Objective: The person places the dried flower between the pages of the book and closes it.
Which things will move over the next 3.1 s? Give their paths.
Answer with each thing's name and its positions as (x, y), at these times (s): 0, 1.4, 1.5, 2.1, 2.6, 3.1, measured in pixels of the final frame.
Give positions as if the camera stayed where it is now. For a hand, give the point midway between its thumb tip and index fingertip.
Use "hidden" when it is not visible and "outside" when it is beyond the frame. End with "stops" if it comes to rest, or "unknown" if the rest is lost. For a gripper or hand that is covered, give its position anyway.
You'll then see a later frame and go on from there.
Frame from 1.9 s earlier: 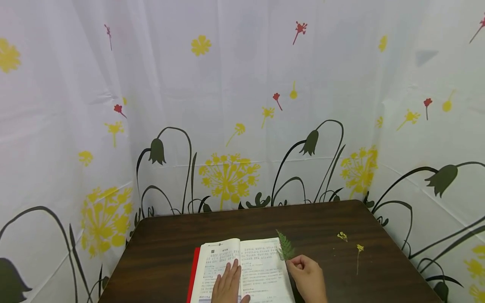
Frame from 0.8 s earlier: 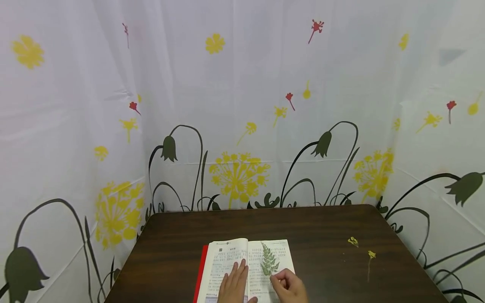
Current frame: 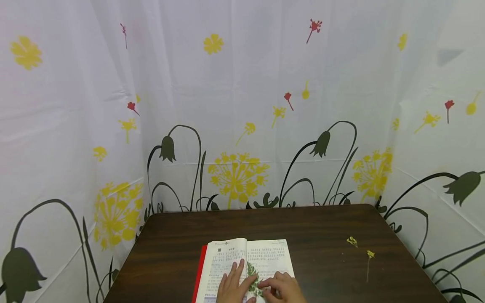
right hand: (253, 286) (253, 287) (253, 287) (267, 288) (273, 288) (272, 289)

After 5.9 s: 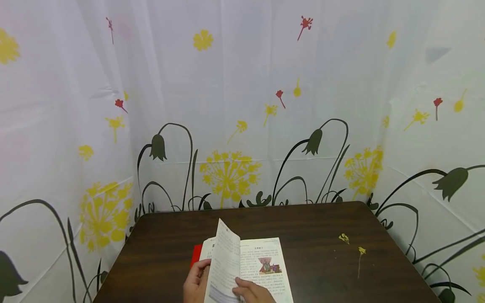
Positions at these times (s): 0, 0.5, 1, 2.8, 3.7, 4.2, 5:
left hand: (203, 262) (181, 274) (241, 279) (241, 287) stops
right hand: (223, 296) (221, 302) (228, 287) (304, 290) (348, 261) (350, 264) (353, 262)

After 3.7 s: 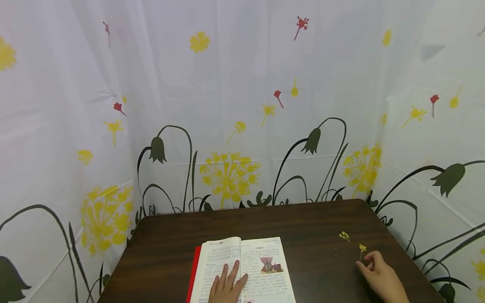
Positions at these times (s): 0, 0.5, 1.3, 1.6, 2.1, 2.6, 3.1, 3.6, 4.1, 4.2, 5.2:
long-stemmed yellow dried flower: (361, 253) (360, 255) (360, 252) (364, 244) (357, 244) (325, 245) (288, 255) (257, 277) (251, 278) (251, 277) (244, 263)
right hand: (348, 259) (351, 262) (354, 259) (355, 253) (349, 250) (320, 251) (283, 263) (256, 282) (250, 286) (247, 293) (275, 288)

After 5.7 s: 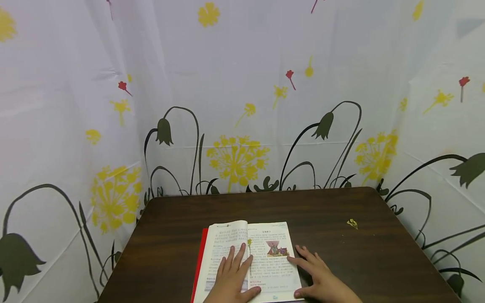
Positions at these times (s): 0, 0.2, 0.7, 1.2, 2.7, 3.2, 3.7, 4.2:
left hand: (248, 270) (247, 273) (249, 274) (249, 271) (215, 244) (241, 261) (251, 264) (251, 265)
right hand: (280, 271) (280, 271) (280, 270) (279, 267) (237, 292) (241, 290) stops

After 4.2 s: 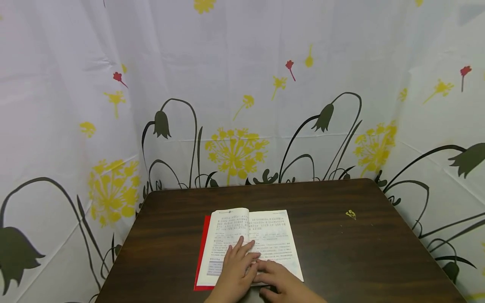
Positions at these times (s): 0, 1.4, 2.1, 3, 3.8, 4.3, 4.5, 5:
short yellow dried flower sprig: (351, 215) (351, 216) (346, 215) (334, 225) (261, 257) stops
left hand: (251, 257) (252, 262) (252, 261) (252, 262) (210, 245) (204, 241) (203, 235) (192, 234)
right hand: (245, 281) (348, 215) (341, 218) (326, 228) (257, 254) (260, 245) (261, 241) (253, 256)

